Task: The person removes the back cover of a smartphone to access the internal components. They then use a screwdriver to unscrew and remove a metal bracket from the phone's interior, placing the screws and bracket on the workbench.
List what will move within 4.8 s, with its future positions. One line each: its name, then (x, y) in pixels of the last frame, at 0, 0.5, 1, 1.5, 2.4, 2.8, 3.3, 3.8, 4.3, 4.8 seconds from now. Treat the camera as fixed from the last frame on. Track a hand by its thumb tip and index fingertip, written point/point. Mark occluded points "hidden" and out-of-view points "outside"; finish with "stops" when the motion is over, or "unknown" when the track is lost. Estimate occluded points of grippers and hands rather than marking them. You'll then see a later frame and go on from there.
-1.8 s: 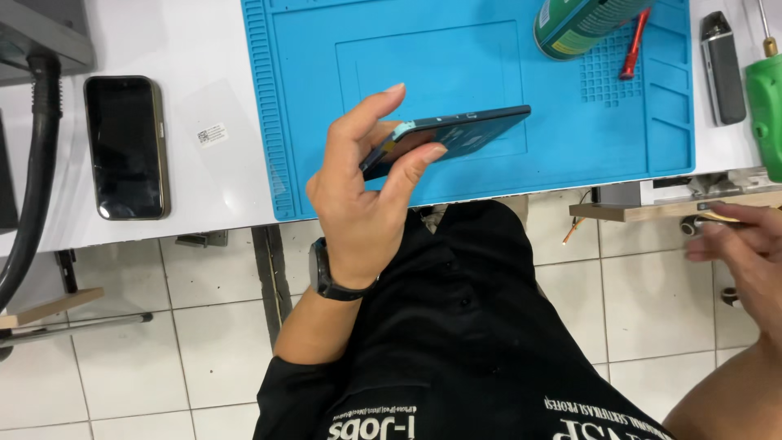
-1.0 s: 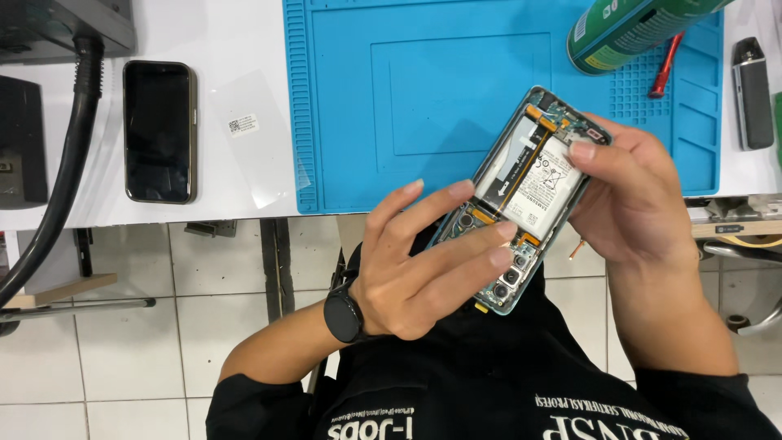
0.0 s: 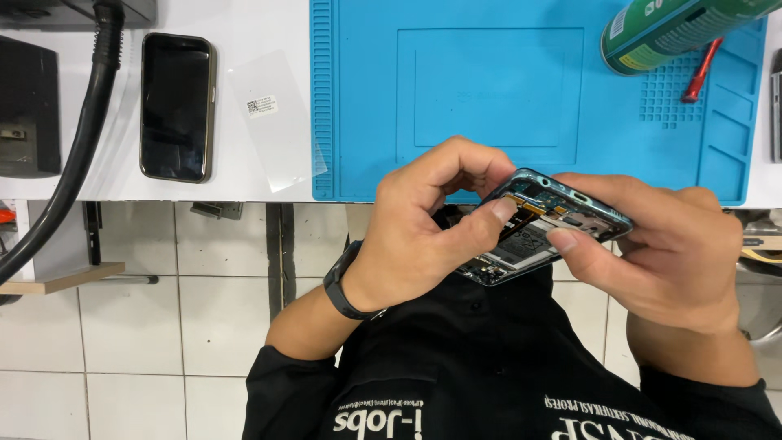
opened smartphone without back cover: (538, 227) (549, 174) (504, 120) (490, 142) (531, 203) (540, 265) (532, 236) (517, 213) (521, 139) (536, 121)
left hand: (505, 202)/(509, 182) (478, 189)/(481, 116) (470, 159)/(463, 110) (442, 156)/(446, 124) (459, 218)/(464, 144) (492, 217)/(504, 245) (510, 248)/(505, 221) (505, 217)/(482, 194) (520, 140)/(473, 111) (537, 124)/(493, 85)
right hand: (553, 232)/(561, 183) (599, 159)/(616, 117) (538, 187)/(547, 136) (520, 214)/(559, 181) (571, 206)/(533, 178) (547, 229)/(497, 228) (582, 246)/(484, 239) (556, 216)/(484, 236) (568, 129)/(476, 125) (589, 112)/(510, 120)

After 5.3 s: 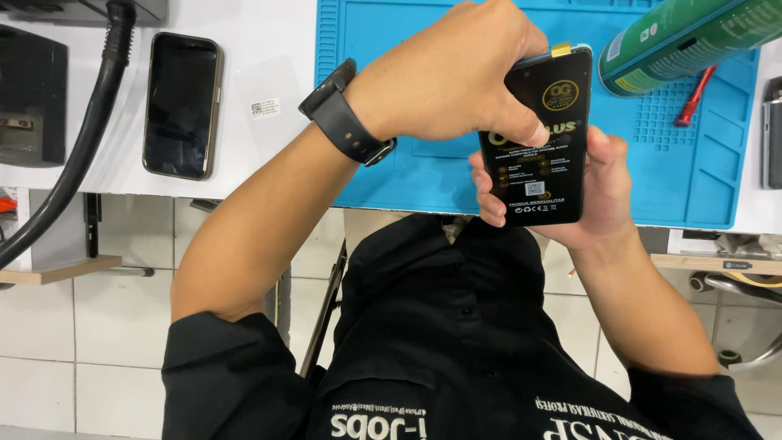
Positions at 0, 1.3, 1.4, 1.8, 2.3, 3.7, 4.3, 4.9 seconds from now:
opened smartphone without back cover: (535, 137) (536, 131) (525, 132) (526, 117) (523, 114) (490, 159) (478, 160) (479, 160)
left hand: (538, 139)/(490, 93) (536, 134)/(499, 98) (523, 133)/(483, 98) (506, 111)/(502, 88) (483, 116)/(449, 109) (441, 186)/(447, 159) (440, 178)/(441, 162) (439, 178)/(441, 164)
right hand: (587, 131)/(509, 136) (613, 129)/(488, 127) (584, 147)/(488, 123) (563, 134)/(565, 112) (564, 118)/(564, 91) (481, 181)/(483, 176) (465, 174)/(468, 173) (470, 174)/(473, 175)

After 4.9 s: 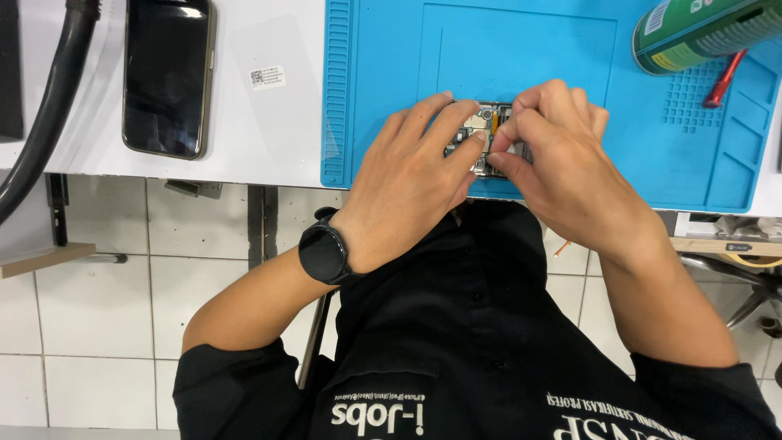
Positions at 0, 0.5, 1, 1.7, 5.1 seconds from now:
left hand: (466, 160)/(471, 144) (467, 161)/(475, 139) (468, 159)/(475, 140) (474, 169)/(477, 139) (506, 171)/(525, 86)
right hand: (496, 156)/(501, 157) (515, 168)/(499, 158) (508, 170)/(495, 159) (632, 150)/(630, 135) unknown

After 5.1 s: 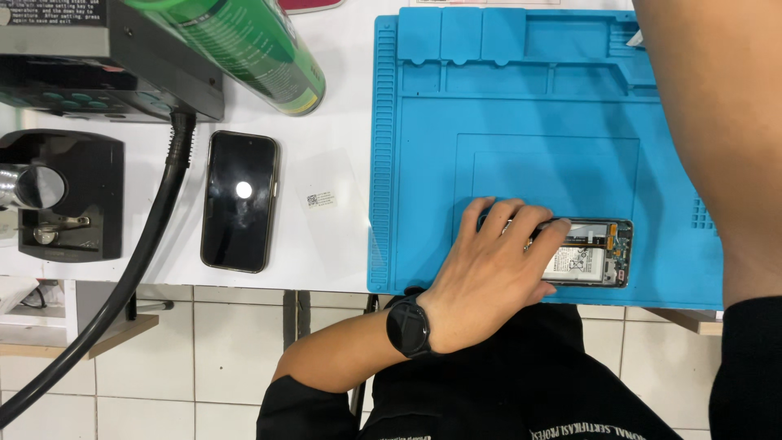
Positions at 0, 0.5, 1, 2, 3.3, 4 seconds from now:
narrow black speaker bracket: hidden hidden (592, 52) (612, 185) (617, 186) (659, 164)
left hand: (544, 287)/(561, 224) (544, 286)/(562, 222) (577, 298)/(580, 211) (620, 206)/(604, 193) (594, 180)/(581, 185) (576, 174)/(582, 190)

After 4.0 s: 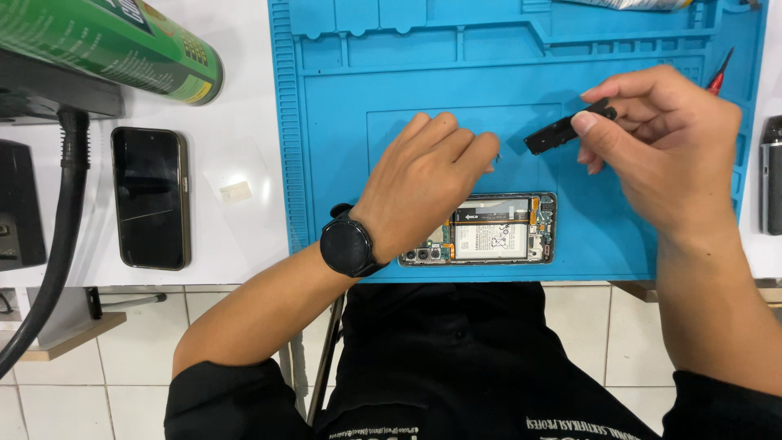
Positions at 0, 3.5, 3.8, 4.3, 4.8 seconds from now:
narrow black speaker bracket: (568, 127) (584, 113) stops
black motherboard cover with foil flap: hidden (410, 36) (472, 110) (407, 195) (465, 257)
left hand: (475, 144)/(476, 162) (355, 70)/(333, 18) (425, 148)/(432, 113) (382, 223)/(376, 179) (408, 274)/(425, 296)
right hand: (574, 114)/(591, 99) (448, 6)/(464, 10) (523, 80)/(536, 65) (628, 183)/(610, 217) (559, 276)/(500, 193)

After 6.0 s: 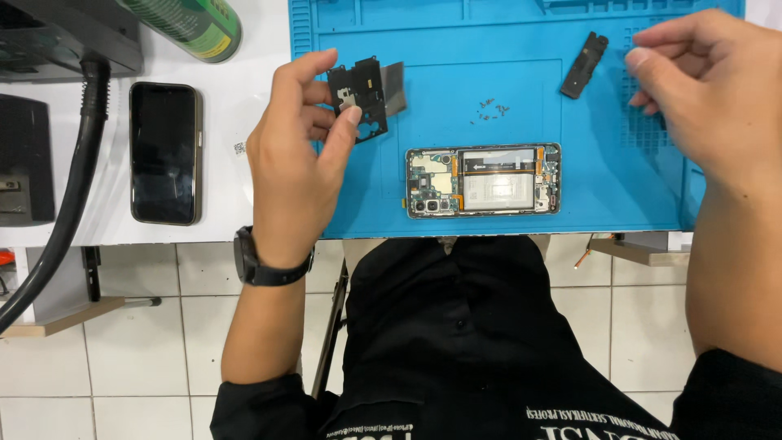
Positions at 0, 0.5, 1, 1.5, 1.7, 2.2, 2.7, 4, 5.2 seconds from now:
narrow black speaker bracket: (584, 65) (584, 66) (623, 135) (613, 160) (605, 165) (557, 177) (552, 180) (548, 180) (555, 183)
left hand: (351, 110)/(331, 61) (368, 106)/(350, 53) (525, 217)/(541, 152) (530, 207)/(544, 151) (527, 216)/(543, 154) (523, 219)/(543, 146) (521, 219)/(536, 152) (521, 193)/(530, 190) (494, 203)/(504, 169)
right hand: (633, 50)/(640, 40) (574, 83)/(607, 29) (625, 137)/(662, 99) (619, 165)/(647, 127) (610, 173)/(634, 133) (562, 186)/(567, 149) (557, 189)/(559, 152) (555, 187)/(552, 151) (557, 196)/(553, 164)

